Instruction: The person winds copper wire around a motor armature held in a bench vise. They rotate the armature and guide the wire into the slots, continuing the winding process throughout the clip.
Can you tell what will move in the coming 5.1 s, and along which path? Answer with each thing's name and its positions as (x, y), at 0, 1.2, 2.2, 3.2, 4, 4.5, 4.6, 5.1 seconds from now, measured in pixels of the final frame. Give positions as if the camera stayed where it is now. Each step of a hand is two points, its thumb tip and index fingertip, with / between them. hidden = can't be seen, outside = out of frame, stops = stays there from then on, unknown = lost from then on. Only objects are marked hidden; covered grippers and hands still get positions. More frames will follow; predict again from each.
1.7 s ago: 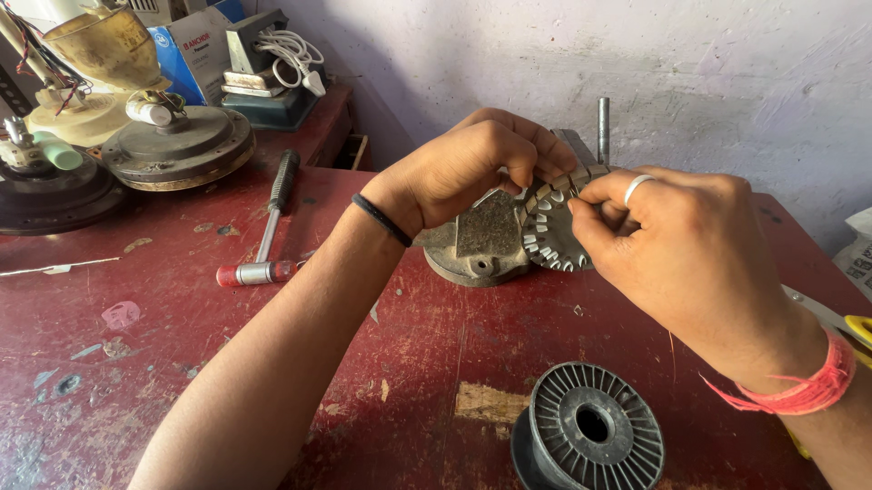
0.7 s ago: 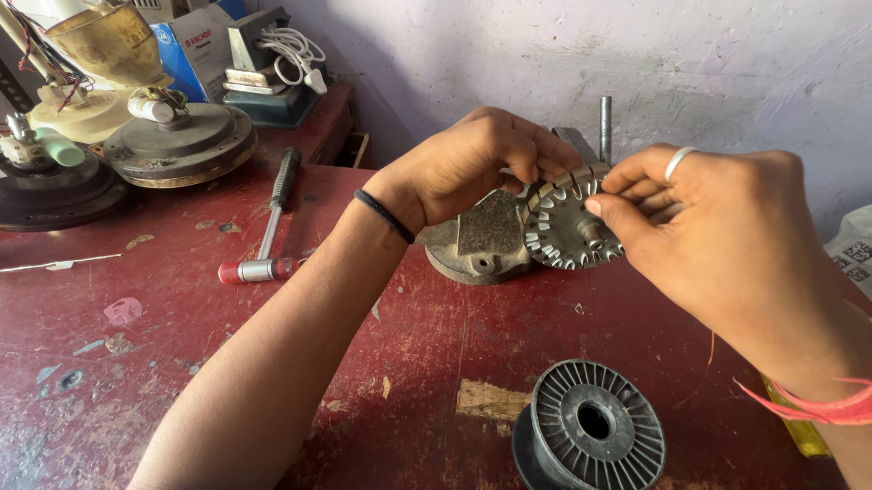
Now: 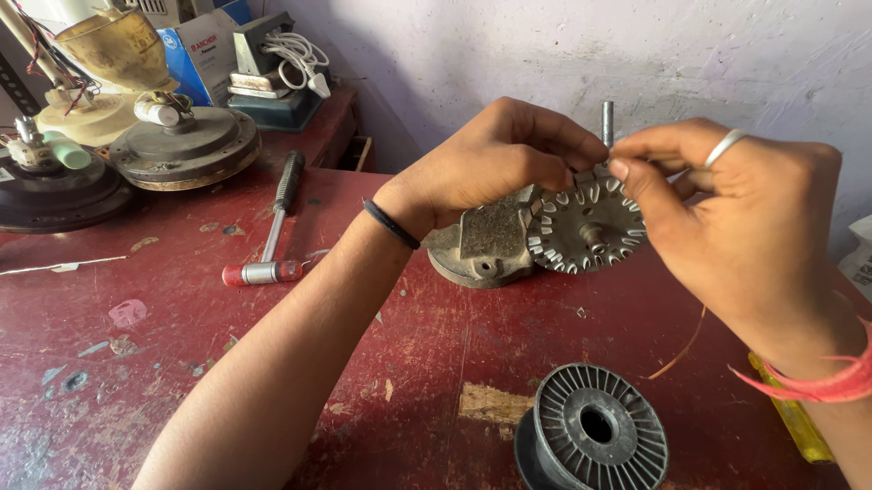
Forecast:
thin copper wire: (702, 316) (583, 204) (668, 289) (618, 264) (657, 299) (664, 292) (661, 291) (635, 292)
left hand: (562, 178)/(600, 156) (590, 156)/(593, 155) (576, 167)/(584, 162) (581, 219)/(600, 152) (579, 213)/(591, 157) (585, 212)/(584, 171) stops
right hand: (621, 156)/(621, 141) (586, 216)/(598, 206) (630, 203)/(629, 184) (649, 291)/(644, 290) (597, 239)/(613, 226) (620, 182)/(619, 166) (616, 177)/(618, 162) (614, 209)/(610, 197)

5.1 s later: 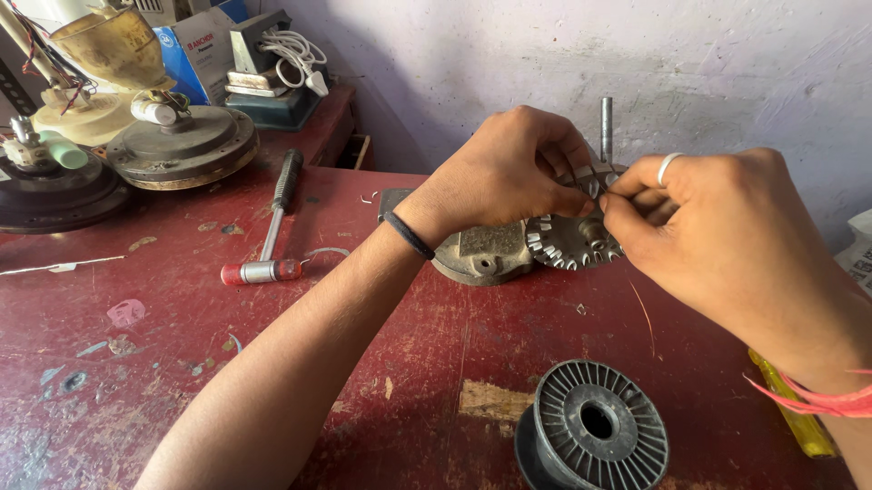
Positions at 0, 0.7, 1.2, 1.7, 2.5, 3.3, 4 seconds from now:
thin copper wire: (635, 289) (640, 290) (657, 306) (667, 309) (685, 345) (675, 353) (665, 374)
left hand: (583, 212)/(577, 170) (583, 212)/(570, 169) (581, 211)/(573, 176) (584, 206)/(576, 175) (581, 208)/(585, 157) (567, 208)/(584, 138) (568, 214)/(582, 143)
right hand: (613, 205)/(609, 193) (610, 206)/(609, 191) (613, 234)/(613, 224) (625, 244)/(626, 236) (623, 279)/(623, 274) (610, 277)/(611, 277) (591, 285)/(603, 294)

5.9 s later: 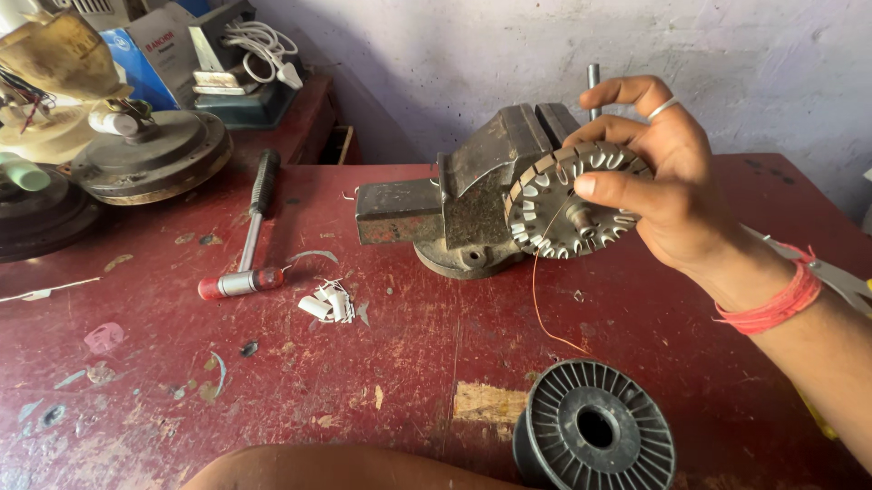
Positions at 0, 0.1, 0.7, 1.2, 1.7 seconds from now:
black plastic wire spool: (594, 430) (594, 430) (594, 430) outside (567, 471)
right hand: (586, 188)/(591, 104) (584, 185)/(592, 108) (694, 213)/(723, 206) (641, 300)/(631, 289) (583, 447)/(571, 377)

